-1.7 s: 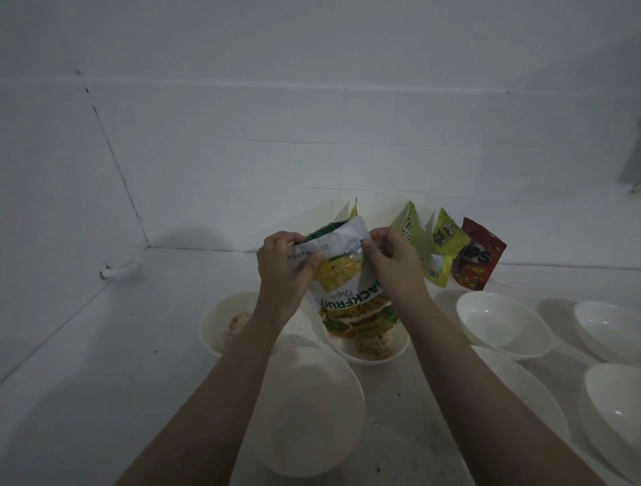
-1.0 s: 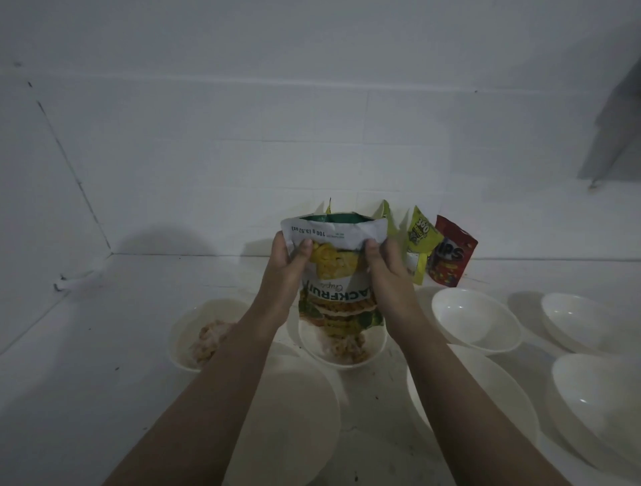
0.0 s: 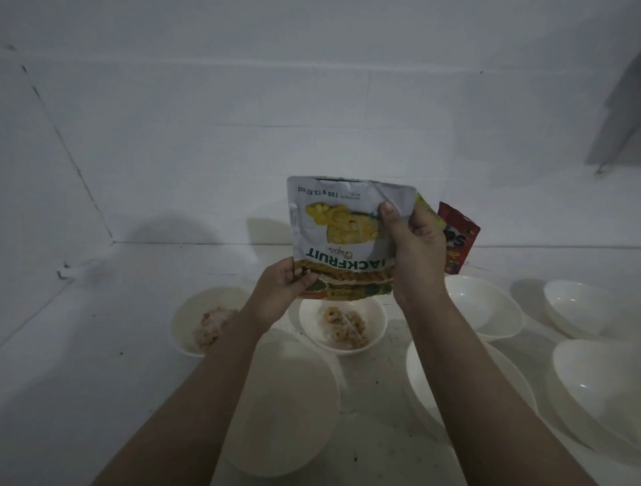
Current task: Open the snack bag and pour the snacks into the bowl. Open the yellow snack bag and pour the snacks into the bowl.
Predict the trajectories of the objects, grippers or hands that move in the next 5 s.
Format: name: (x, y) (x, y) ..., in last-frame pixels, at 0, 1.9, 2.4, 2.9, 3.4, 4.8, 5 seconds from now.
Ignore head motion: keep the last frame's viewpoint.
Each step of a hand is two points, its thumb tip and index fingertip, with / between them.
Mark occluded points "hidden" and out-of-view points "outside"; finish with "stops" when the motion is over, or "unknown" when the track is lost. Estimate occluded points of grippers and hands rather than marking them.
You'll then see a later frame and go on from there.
jackfruit chips bag: (346, 238) outside outside outside outside stops
left hand: (316, 277)/(320, 265) outside outside outside outside (301, 219)/(306, 225) (310, 215)/(318, 228)
right hand: (387, 206)/(383, 197) outside outside outside outside (334, 219)/(341, 211) (313, 238)/(332, 207)

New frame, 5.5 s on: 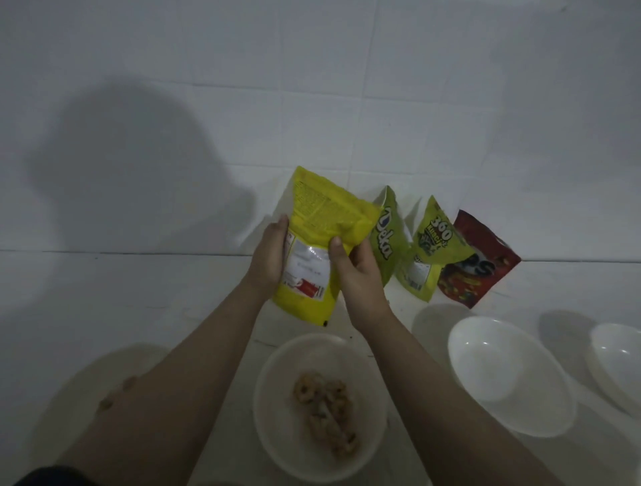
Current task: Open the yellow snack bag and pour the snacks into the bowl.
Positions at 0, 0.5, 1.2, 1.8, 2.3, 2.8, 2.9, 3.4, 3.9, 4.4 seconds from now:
yellow Nabati snack bag: (319, 248) (433, 259) outside outside outside outside outside outside outside outside
left hand: (289, 211)/(306, 232) (369, 209)/(350, 229) unknown
right hand: (331, 239)/(334, 220) (501, 233)/(464, 221) unknown

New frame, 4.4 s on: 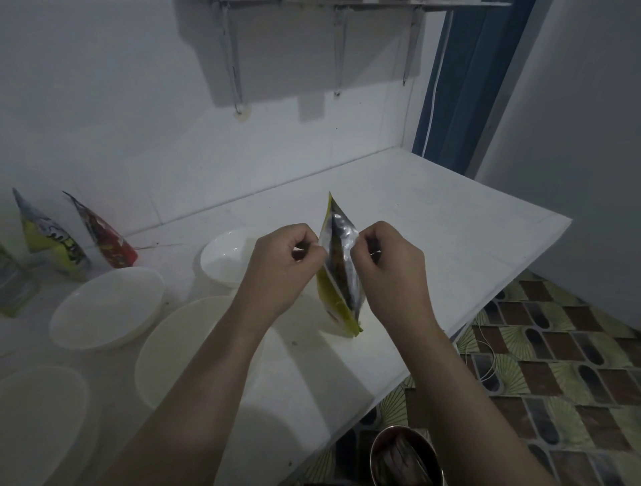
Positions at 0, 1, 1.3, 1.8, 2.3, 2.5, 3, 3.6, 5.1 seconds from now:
yellow Nabati snack bag: (339, 271) (346, 233) (344, 243) (291, 227) (69, 232) outside outside outside outside
left hand: (315, 247)/(313, 260) (303, 234)/(311, 243) (314, 237)/(325, 253) (242, 213)/(263, 219) outside outside outside outside outside
right hand: (361, 237)/(357, 247) (372, 196)/(368, 202) (367, 211)/(362, 214) (330, 206)/(343, 232) (73, 197)/(82, 179) outside outside (16, 225)/outside (58, 235)/(51, 235)

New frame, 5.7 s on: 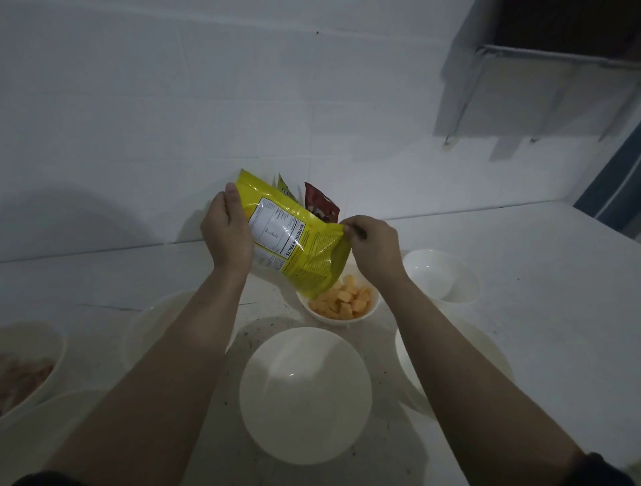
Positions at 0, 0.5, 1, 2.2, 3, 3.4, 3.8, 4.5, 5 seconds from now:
yellow Nabati snack bag: (290, 234) (290, 231) (284, 230) (305, 224) (431, 229) (432, 228) (429, 232) (433, 229) (435, 226)
left hand: (227, 186)/(239, 215) (228, 183)/(237, 213) (218, 184)/(230, 214) (222, 182)/(239, 215) (382, 194)/(389, 207) (389, 190)/(400, 214) (390, 192)/(397, 217) (392, 184)/(392, 212) (394, 184)/(399, 213)
right hand: (354, 225)/(343, 224) (354, 224)/(343, 222) (348, 217)/(338, 217) (372, 202)/(359, 201) (478, 207)/(471, 206) (469, 215)/(459, 216) (465, 217)/(455, 219) (473, 214)/(464, 216) (473, 213)/(464, 215)

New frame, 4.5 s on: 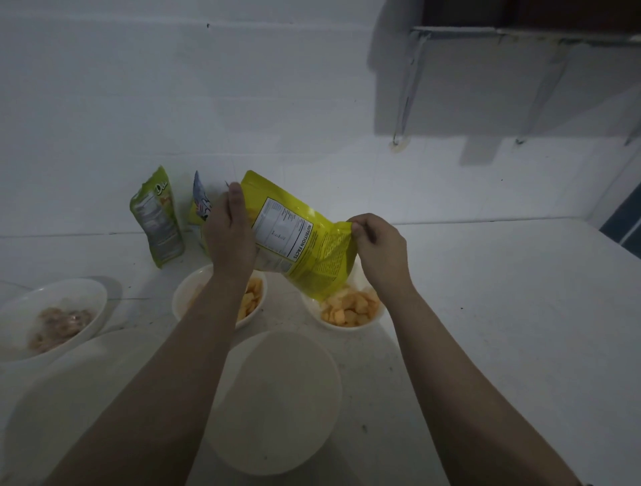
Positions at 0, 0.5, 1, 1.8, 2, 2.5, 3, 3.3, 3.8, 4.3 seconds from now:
yellow Nabati snack bag: (298, 238) (300, 235) (303, 236) (322, 242) (329, 241) (344, 227) (349, 233) (349, 238) (357, 228) (349, 225)
left hand: (232, 184)/(243, 216) (233, 184)/(243, 216) (239, 186)/(250, 216) (278, 201)/(271, 213) (296, 215)/(268, 209) (318, 208)/(313, 200) (322, 203)/(318, 203) (322, 214)/(319, 202) (340, 248)/(336, 228) (323, 262)/(322, 246)
right hand: (360, 224)/(349, 226) (362, 224)/(351, 225) (367, 230)/(357, 231) (334, 197)/(329, 201) (360, 198)/(355, 202) (392, 210)/(386, 200) (400, 211)/(389, 201) (392, 208)/(383, 213) (401, 195)/(393, 200) (396, 191)/(382, 197)

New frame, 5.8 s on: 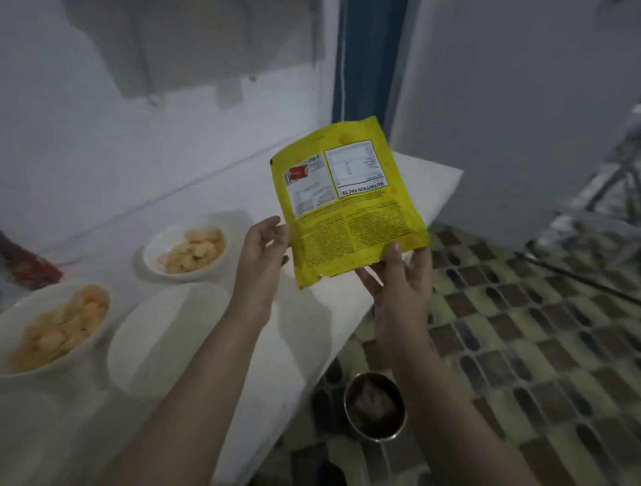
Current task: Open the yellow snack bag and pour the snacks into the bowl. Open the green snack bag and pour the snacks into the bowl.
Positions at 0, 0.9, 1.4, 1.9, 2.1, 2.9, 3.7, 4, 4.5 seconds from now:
yellow Nabati snack bag: (348, 202) (392, 407) (372, 392) (424, 395) (424, 395) hidden hidden hidden hidden
left hand: (286, 225)/(282, 217) (363, 390)/(361, 390) (358, 392)/(357, 391) (418, 349)/(421, 346) (411, 303)/(415, 297) outside outside outside outside
right hand: (393, 244)/(398, 226) (405, 411)/(405, 395) (370, 392)/(376, 382) (447, 354)/(438, 354) (446, 307)/(432, 309) outside outside outside outside

